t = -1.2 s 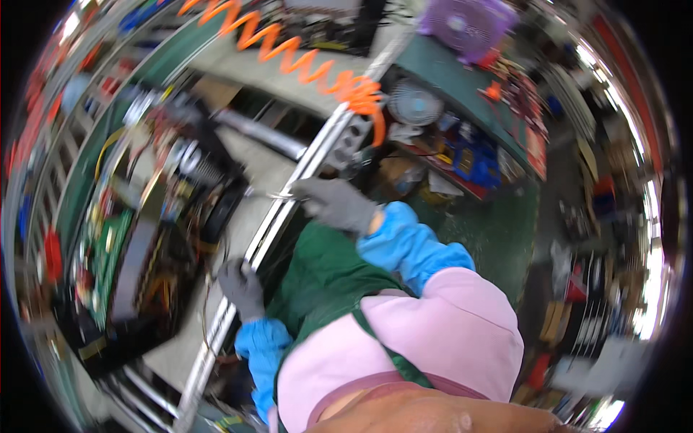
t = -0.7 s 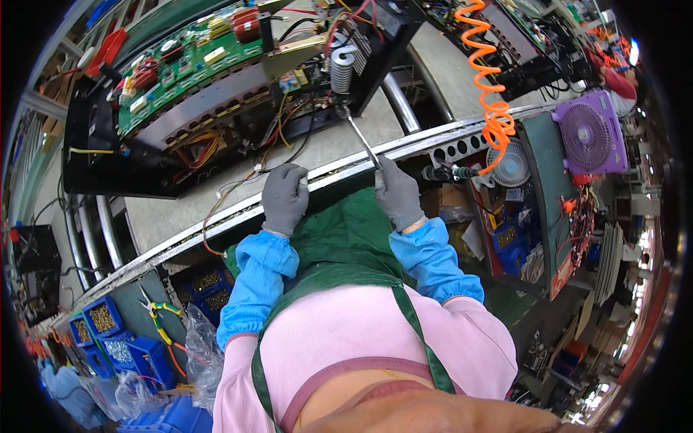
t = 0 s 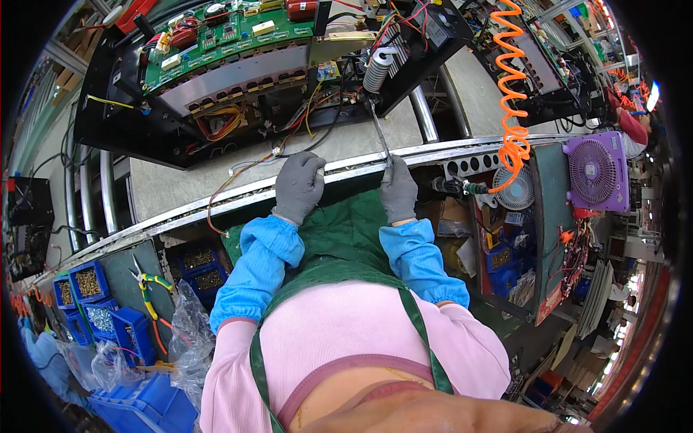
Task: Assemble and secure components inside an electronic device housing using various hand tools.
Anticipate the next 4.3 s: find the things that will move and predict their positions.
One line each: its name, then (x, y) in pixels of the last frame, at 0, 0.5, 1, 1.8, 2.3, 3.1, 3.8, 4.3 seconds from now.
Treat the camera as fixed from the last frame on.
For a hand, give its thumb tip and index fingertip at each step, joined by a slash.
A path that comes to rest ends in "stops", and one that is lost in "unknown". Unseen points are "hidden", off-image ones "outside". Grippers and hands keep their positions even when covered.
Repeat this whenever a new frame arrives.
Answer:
silver metal wrench: (382, 137) (383, 140) (380, 136) hidden hidden (390, 105) (383, 141) (383, 140)
right hand: (388, 168)/(393, 155) (390, 172)/(396, 162) (383, 172)/(386, 155) (351, 76)/(348, 61) (386, 111)/(376, 95) (409, 109)/(402, 98) (400, 180)/(393, 186) (396, 168)/(383, 175)

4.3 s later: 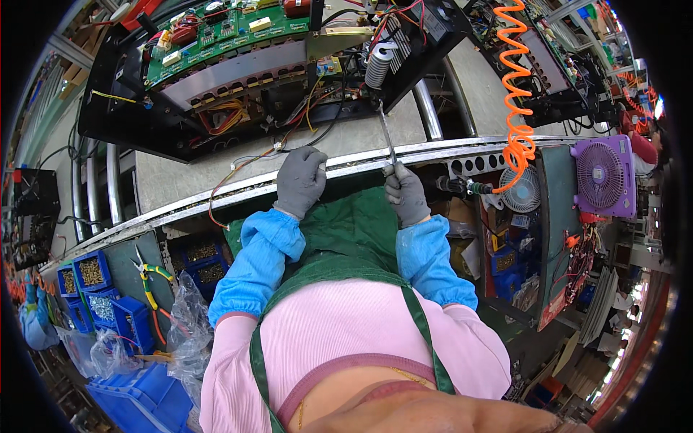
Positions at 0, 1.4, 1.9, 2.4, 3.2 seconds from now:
silver metal wrench: (388, 137) (366, 113) (391, 144) (390, 134) (395, 102)
right hand: (400, 165)/(387, 172) (365, 126)/(370, 110) (403, 182)/(395, 169) (397, 172)/(402, 152) (415, 100)/(412, 82)

